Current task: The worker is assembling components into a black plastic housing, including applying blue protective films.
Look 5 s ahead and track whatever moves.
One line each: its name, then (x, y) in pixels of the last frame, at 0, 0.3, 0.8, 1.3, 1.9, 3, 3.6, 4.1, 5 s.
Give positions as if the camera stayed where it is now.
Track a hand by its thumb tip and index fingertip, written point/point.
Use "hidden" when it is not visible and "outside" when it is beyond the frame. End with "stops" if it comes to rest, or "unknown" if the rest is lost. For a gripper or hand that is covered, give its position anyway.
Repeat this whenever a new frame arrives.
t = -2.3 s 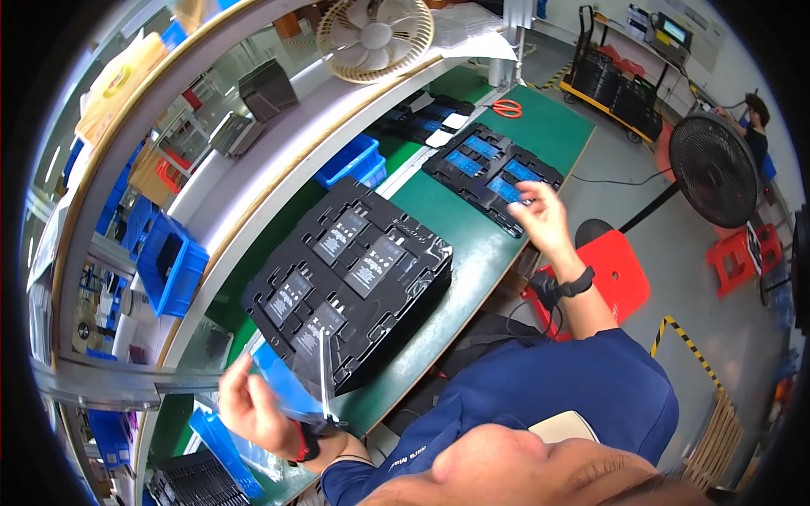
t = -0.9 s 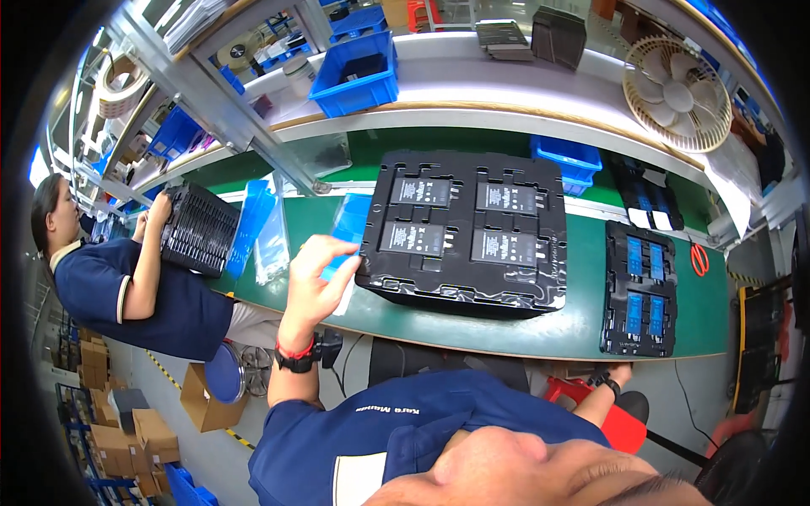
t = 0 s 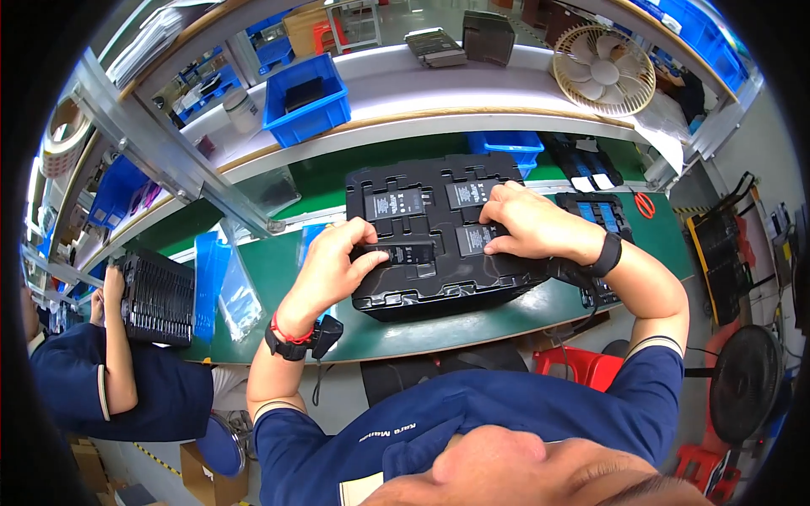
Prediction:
clear sheet of blue protective films: (314, 253) (314, 253) (314, 253) (314, 253) (314, 253) (314, 253) (314, 253) (314, 253) (316, 280)
left hand: (383, 262)/(369, 247) (371, 267)/(375, 262) (378, 270)/(380, 262) (373, 214)/(370, 195) (372, 216)/(370, 210) (396, 215)/(405, 190) (396, 212)/(393, 203) (367, 216)/(362, 209) (330, 324)/(315, 309)
right hand: (494, 247)/(488, 221) (496, 242)/(499, 222) (498, 250)/(492, 236) (482, 201)/(476, 176) (483, 195)/(488, 193) (485, 204)/(476, 190) (491, 203)/(494, 195) (511, 234)/(487, 202) (558, 303)/(549, 258)

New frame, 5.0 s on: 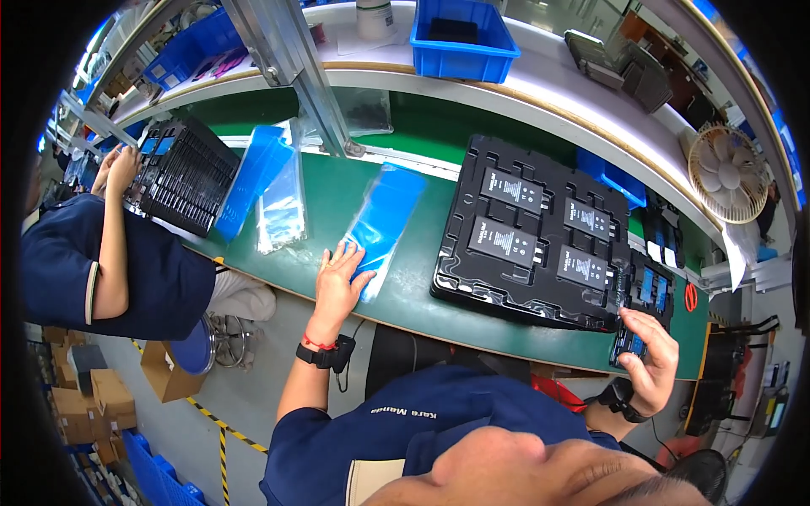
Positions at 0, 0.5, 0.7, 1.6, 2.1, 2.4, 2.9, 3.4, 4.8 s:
clear sheet of blue protective films: (382, 225) (468, 180) (570, 245) (523, 219) (509, 327) (543, 240) (509, 246) (496, 226) hidden
blue protective film: hidden hidden hidden hidden hidden hidden hidden (539, 326) (585, 221)
left hand: (371, 274)/(362, 252) (400, 253)/(403, 235) (492, 297)/(518, 274) (493, 281)/(499, 252) (459, 308)/(470, 275) (473, 345)/(491, 295) (461, 303)/(457, 256) (495, 331)/(490, 287) unknown
right hand: (617, 363)/(628, 319) (533, 350)/(539, 305) (499, 314)/(508, 273) (540, 292)/(548, 277) (530, 313)/(536, 286) (542, 278)/(557, 238) (513, 322)/(520, 310) (565, 339)/(575, 331) (602, 213)/(607, 219)

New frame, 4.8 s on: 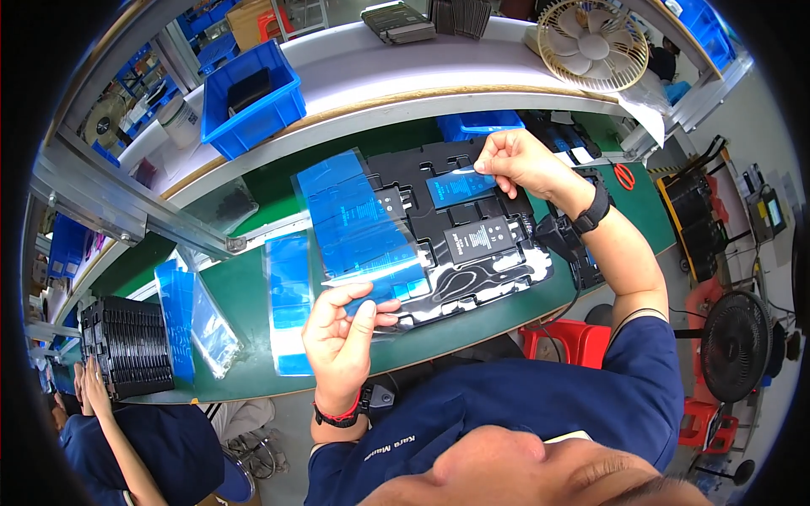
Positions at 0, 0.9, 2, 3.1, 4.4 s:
clear sheet of blue protective films: hidden (360, 229) (361, 279) (357, 256) (370, 290)
blue protective film: hidden hidden (460, 333) (478, 238) (479, 243)
right hand: (477, 167)/(486, 169) (478, 177)/(484, 170) (515, 303)/(518, 291) (498, 225)/(509, 228) (444, 320)/(428, 313)

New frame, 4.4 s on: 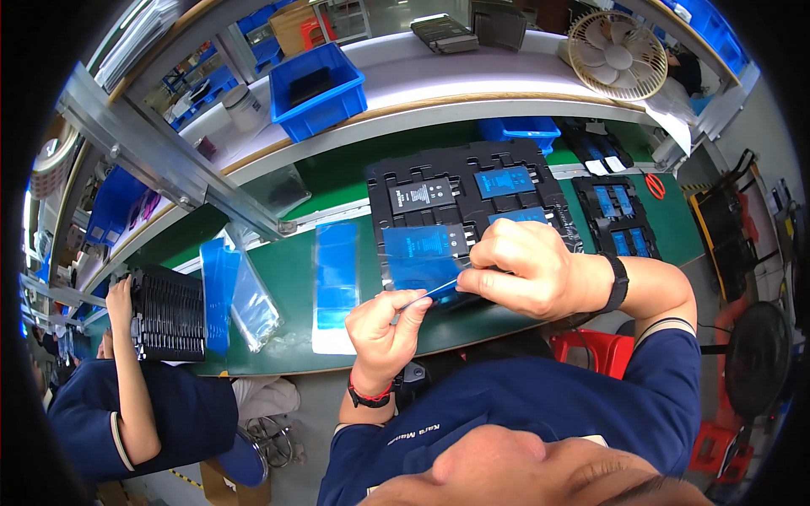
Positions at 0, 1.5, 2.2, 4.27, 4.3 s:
clear sheet of blue protective films: (421, 259) (342, 280) (339, 279) (374, 314) (374, 314)
blue protective film: (437, 290) (427, 193) (427, 192) (422, 196) (422, 196)
left hand: (426, 299)/(416, 295) (336, 318)/(319, 289) (338, 319)/(317, 290) (386, 339)/(379, 331) (387, 339)/(378, 332)
right hand: (486, 289)/(473, 277) (431, 180)/(440, 179) (433, 179)/(440, 178) (445, 320)/(432, 313) (447, 320)/(435, 317)

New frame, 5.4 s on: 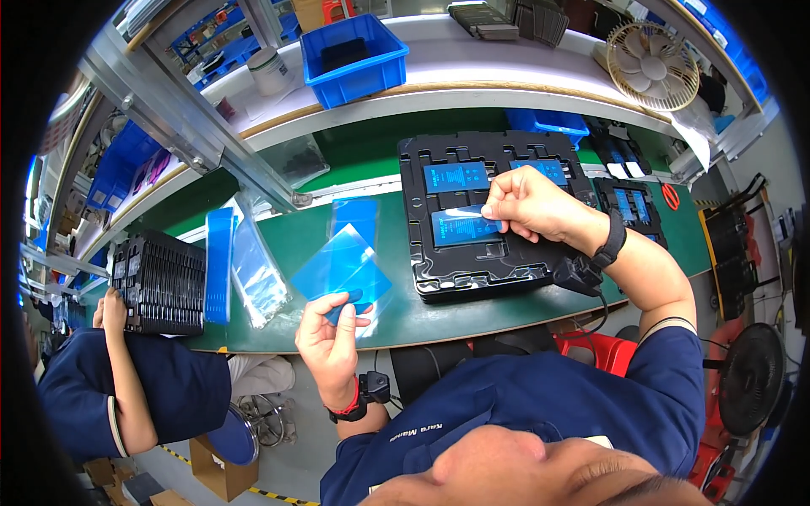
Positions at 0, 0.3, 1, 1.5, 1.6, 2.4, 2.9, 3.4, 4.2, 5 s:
black plastic tray: (499, 206) (499, 206) (499, 206) (498, 204) (499, 204) (630, 193) (638, 231) (638, 234) (682, 226) (682, 226)
black phone battery: (463, 226) (463, 226) (463, 226) (459, 228) (460, 230) (592, 180) (640, 251) (632, 256) hidden hidden
black phone battery: hidden hidden hidden (545, 218) (544, 218) (645, 232) (657, 247) (649, 254) hidden (668, 253)
black phone battery: (456, 177) (456, 177) (456, 177) (450, 178) (449, 178) (606, 144) (624, 201) (619, 206) hidden (639, 209)
black phone battery: (539, 172) (539, 172) (539, 172) (533, 173) (532, 174) (659, 196) (643, 202) (639, 207) (654, 209) (654, 209)
clear sheet of blue protective films: (342, 272) (344, 271) (350, 267) (352, 260) (353, 259) (359, 257) (366, 253) (370, 251) (389, 205) (421, 175)
blue protective film: (539, 172) (539, 172) (539, 172) (533, 173) (532, 174) (659, 196) (643, 202) (639, 207) (654, 209) (654, 209)
blue protective film: hidden hidden hidden (545, 218) (544, 218) (645, 232) (657, 247) (649, 254) hidden (668, 253)
blue protective film: (456, 177) (456, 177) (456, 177) (451, 178) (450, 178) (607, 144) (624, 201) (620, 206) hidden (639, 209)
blue protective film: (463, 225) (463, 226) (464, 229) (457, 229) (457, 230) (585, 180) (638, 251) (630, 256) hidden hidden
left hand: (349, 308)/(344, 296) (351, 307)/(345, 294) (356, 302)/(350, 289) (357, 296)/(352, 283) (357, 295)/(351, 284) (341, 277)/(327, 257) (353, 274)/(343, 255) (357, 271)/(346, 250) (422, 252)/(411, 222) (442, 241)/(427, 216)

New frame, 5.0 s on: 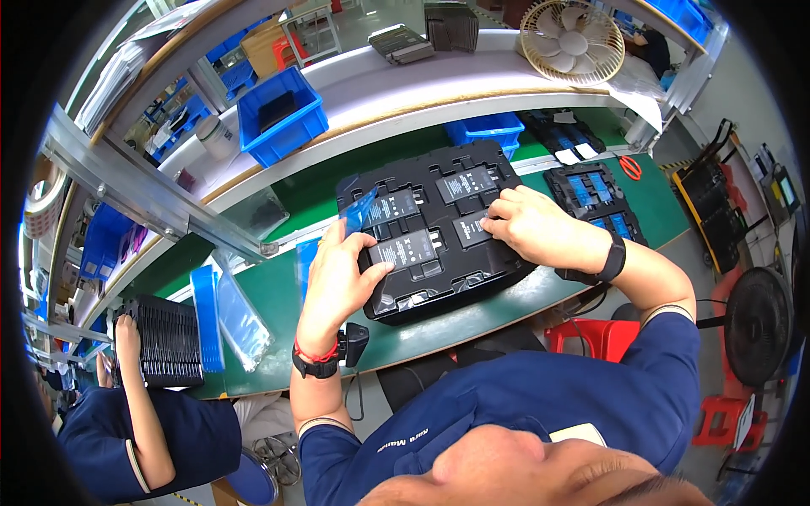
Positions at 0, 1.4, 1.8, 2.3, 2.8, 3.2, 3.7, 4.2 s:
clear sheet of blue protective films: (357, 210) (353, 174) (360, 181) (360, 191) (307, 246) (313, 258) (327, 265) (374, 271)
left hand: (387, 266)/(370, 246) (371, 219)/(359, 200) (367, 217)/(358, 210) (359, 223)/(359, 214) (315, 268)/(286, 239) (320, 281)/(282, 251) (340, 287)/(298, 253) (370, 289)/(354, 268)
right hand: (507, 238)/(492, 223) (486, 197)/(481, 189) (478, 193)/(473, 182) (450, 219)/(444, 205) (420, 219)/(409, 209) (419, 208)/(409, 200) (414, 221)/(399, 202) (407, 265)/(385, 244)

